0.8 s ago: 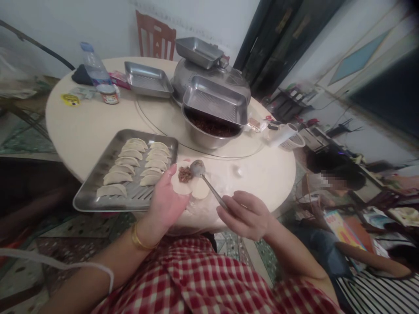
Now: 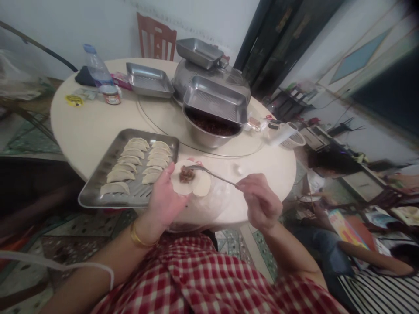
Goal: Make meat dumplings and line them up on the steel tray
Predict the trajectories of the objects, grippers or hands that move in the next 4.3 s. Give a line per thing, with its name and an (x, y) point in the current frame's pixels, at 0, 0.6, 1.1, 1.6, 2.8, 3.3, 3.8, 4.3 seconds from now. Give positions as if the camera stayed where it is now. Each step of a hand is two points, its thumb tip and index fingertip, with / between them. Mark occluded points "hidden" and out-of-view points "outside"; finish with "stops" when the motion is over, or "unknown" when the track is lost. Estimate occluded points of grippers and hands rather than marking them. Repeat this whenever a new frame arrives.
metal spoon: (213, 175) (210, 180) (206, 182) (213, 173) hidden (214, 119) (212, 153) (206, 163)
round dumpling wrapper with meat filling: (185, 178) (185, 178) (184, 177) (183, 175) (182, 169) (179, 168) (185, 172) (184, 176)
left hand: (176, 165)/(191, 157) (176, 164)/(191, 157) (177, 163)/(191, 156) (174, 163)/(189, 155) (173, 160)/(186, 152) (173, 158)/(183, 151) (175, 159)/(191, 152) (184, 167)/(190, 155)
right hand: (244, 193)/(236, 191) (236, 201)/(225, 199) (226, 213)/(216, 208) (249, 187)/(240, 185) (216, 125)/(212, 129) (232, 113)/(230, 117) (245, 144)/(237, 149) (240, 161)/(229, 164)

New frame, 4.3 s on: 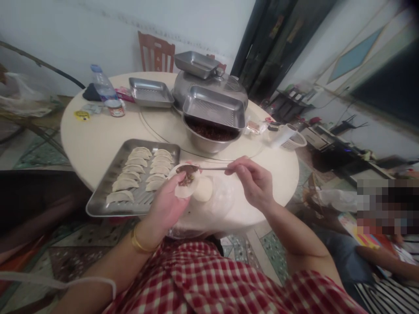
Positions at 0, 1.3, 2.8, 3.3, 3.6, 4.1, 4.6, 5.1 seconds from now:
metal spoon: (206, 169) (219, 130) (211, 161) (209, 162) (208, 160) (206, 162) (204, 169) (222, 135)
left hand: (185, 173)/(191, 161) (172, 171)/(181, 162) (174, 164)/(191, 160) (185, 176)/(187, 167) (186, 178)/(191, 165) (183, 180)/(188, 165) (178, 170)/(188, 163) (182, 172)/(189, 165)
right hand: (238, 166)/(228, 168) (229, 124)/(224, 128) (239, 149)/(233, 156) (237, 150)/(231, 155) (239, 147)/(232, 153) (235, 150)/(228, 156) (237, 159)/(230, 163) (232, 130)/(228, 134)

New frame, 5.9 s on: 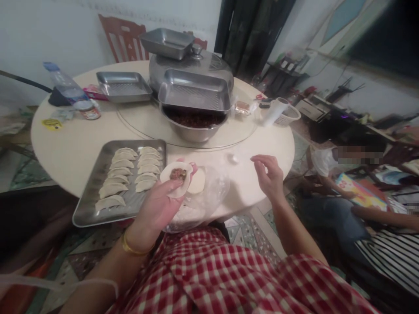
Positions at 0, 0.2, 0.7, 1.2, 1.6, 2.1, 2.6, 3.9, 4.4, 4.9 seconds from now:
round dumpling wrapper with meat filling: (176, 178) (181, 180) (190, 184) (194, 187) (185, 189) (185, 186) (185, 185) (181, 187) (191, 186) (190, 188)
left hand: (185, 181)/(184, 164) (181, 174)/(185, 162) (176, 169)/(193, 165) (175, 170)/(201, 168) (163, 172)/(192, 166) (161, 169)/(191, 163) (160, 168)/(189, 161) (154, 170)/(184, 164) (164, 171)/(191, 163) (169, 170)/(194, 163)
right hand: (257, 163)/(250, 161) (266, 165)/(259, 163) (243, 150)/(241, 145) (245, 170)/(226, 155) (216, 190)/(193, 171) (218, 201)/(196, 179) (243, 149)/(241, 146) (235, 149)/(229, 141) (243, 148)/(241, 145) (192, 194)/(179, 172)

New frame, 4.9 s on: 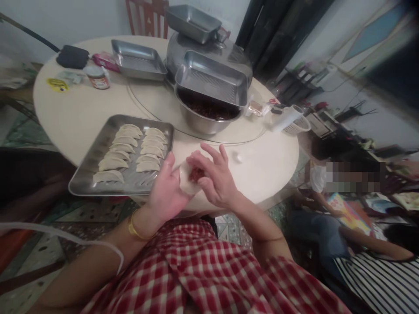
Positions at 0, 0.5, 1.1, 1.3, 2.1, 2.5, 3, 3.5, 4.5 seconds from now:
round dumpling wrapper with meat filling: (192, 176) (187, 168) (188, 167) (185, 166) (191, 169) (192, 170) (193, 173) (196, 175) (204, 183)
left hand: (175, 154)/(201, 152) (158, 149)/(187, 148) (160, 147)/(189, 146) (159, 144)/(190, 144) (166, 145)/(193, 147) (170, 146)/(197, 147) (172, 149)/(198, 152) (178, 151)/(202, 154) (194, 156)/(217, 161)
right hand: (197, 182)/(186, 157) (173, 218)/(166, 188) (193, 217)/(184, 194) (200, 213)/(192, 196) (217, 205)/(206, 187) (229, 173)/(212, 178) (213, 200)/(209, 189) (217, 195)/(216, 192) (206, 193)/(208, 192)

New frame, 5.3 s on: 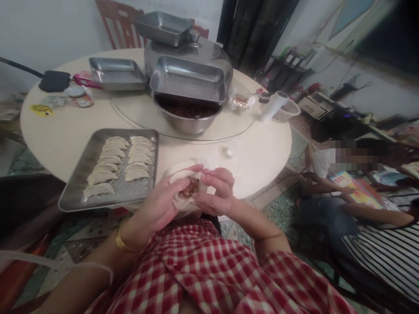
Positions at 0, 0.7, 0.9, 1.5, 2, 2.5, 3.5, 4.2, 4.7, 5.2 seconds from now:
round dumpling wrapper with meat filling: (189, 189) (184, 188) (183, 187) (183, 180) (181, 185) (177, 189) stops
left hand: (194, 178)/(201, 168) (188, 174)/(200, 170) (184, 170)/(201, 171) (182, 174)/(193, 161) (170, 174)/(178, 171) (165, 184)/(170, 184) (164, 190)/(169, 193) (157, 190)/(162, 192) (155, 197)/(168, 191) (156, 195)/(167, 185)
right hand: (189, 203)/(190, 198) (194, 181)/(192, 181) (195, 177)/(195, 176) (186, 176)/(180, 171) (192, 178)/(183, 179) (178, 186)/(176, 181) (171, 188)/(170, 186) stops

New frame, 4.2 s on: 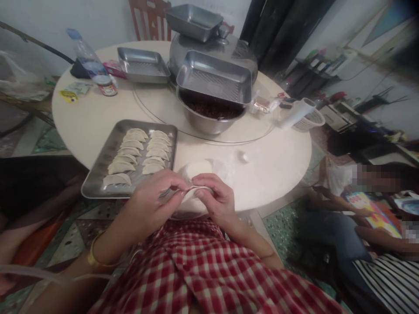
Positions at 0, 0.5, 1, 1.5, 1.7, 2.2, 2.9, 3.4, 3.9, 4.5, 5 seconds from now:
left hand: (180, 190)/(185, 193) (177, 197)/(191, 194) (178, 195)/(190, 186) (174, 196)/(190, 191) (174, 196)/(188, 192) (176, 194)/(189, 184) (173, 196)/(185, 189) (171, 196)/(189, 191) (177, 188)/(183, 180) (179, 187)/(183, 189) (178, 188)/(184, 186)
right hand: (195, 191)/(192, 185) (197, 191)/(193, 185) (196, 192)/(193, 185) (196, 191)/(192, 184) (196, 191)/(193, 184) (195, 192)/(192, 184) (194, 189)/(190, 186) (194, 191)/(190, 186) (195, 191)/(191, 187) (187, 191)/(183, 188) (188, 192)/(186, 192)

